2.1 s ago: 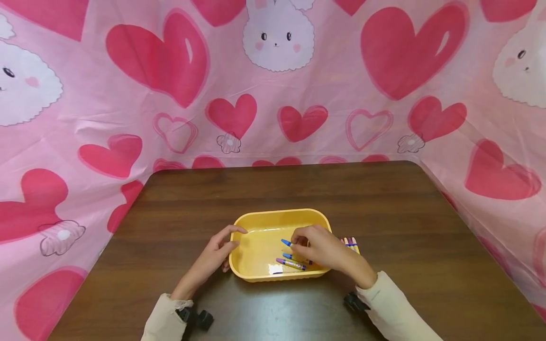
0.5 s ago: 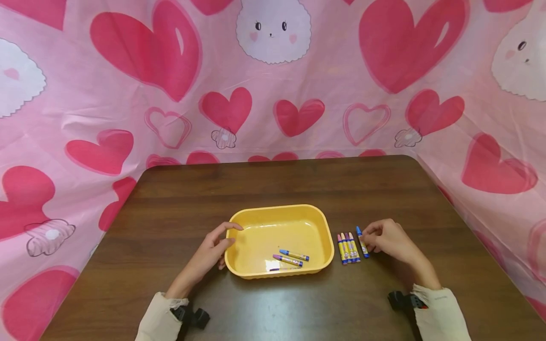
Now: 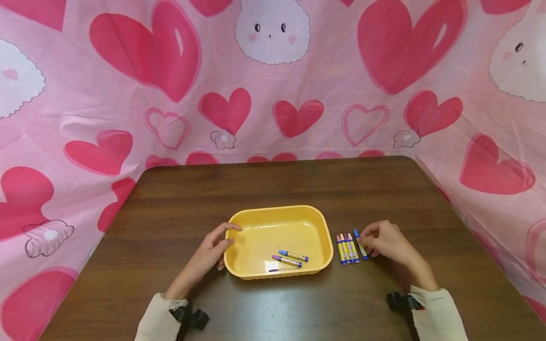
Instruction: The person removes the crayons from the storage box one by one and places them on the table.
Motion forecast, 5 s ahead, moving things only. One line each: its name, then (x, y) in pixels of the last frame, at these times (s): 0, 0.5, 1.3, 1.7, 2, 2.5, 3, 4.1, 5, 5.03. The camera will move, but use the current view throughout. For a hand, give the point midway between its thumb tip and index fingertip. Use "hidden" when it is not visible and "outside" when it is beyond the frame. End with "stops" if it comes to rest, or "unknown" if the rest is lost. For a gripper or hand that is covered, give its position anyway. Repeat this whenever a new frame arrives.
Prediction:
light blue crayon: (293, 256) (293, 256) (293, 256) (293, 256) (291, 255) (290, 250) (334, 233) (367, 245) stops
right hand: (360, 244) (356, 244) (358, 240) (313, 243) (293, 256) (294, 255) (336, 236) (368, 246) (363, 244) (363, 243)

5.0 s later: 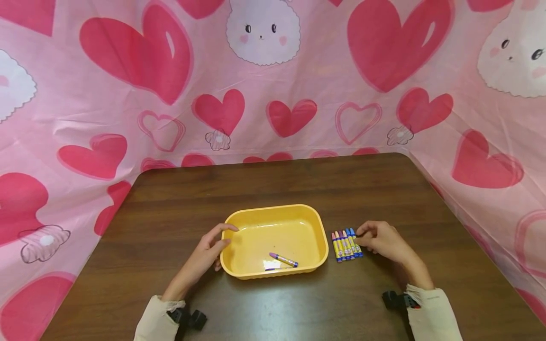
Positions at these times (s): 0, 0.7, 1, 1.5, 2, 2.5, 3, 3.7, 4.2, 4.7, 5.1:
light purple crayon: (284, 260) (284, 260) (282, 260) (282, 266) (282, 266) (283, 264) (282, 271) (281, 273) (291, 248) (349, 222) (366, 237)
right hand: (357, 240) (314, 239) (281, 262) (283, 270) (284, 268) (284, 266) (285, 273) (287, 273) (295, 254) (352, 226) (368, 240)

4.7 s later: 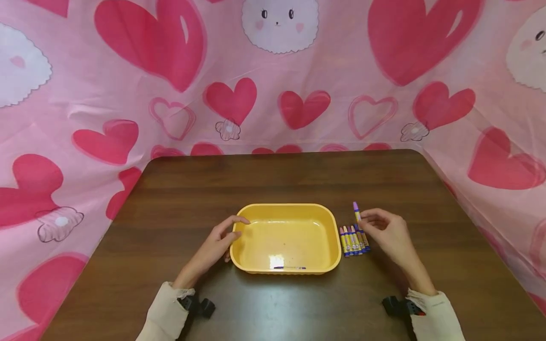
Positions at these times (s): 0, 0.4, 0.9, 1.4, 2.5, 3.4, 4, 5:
light purple crayon: (359, 218) (375, 235) (368, 235) stops
dark purple crayon: (290, 268) (290, 268) (290, 268) (290, 268) (290, 255) (307, 237) (334, 225) (376, 231)
right hand: (361, 223) (378, 237) (368, 237) (359, 226) (293, 262) (308, 243) (334, 231) (378, 235)

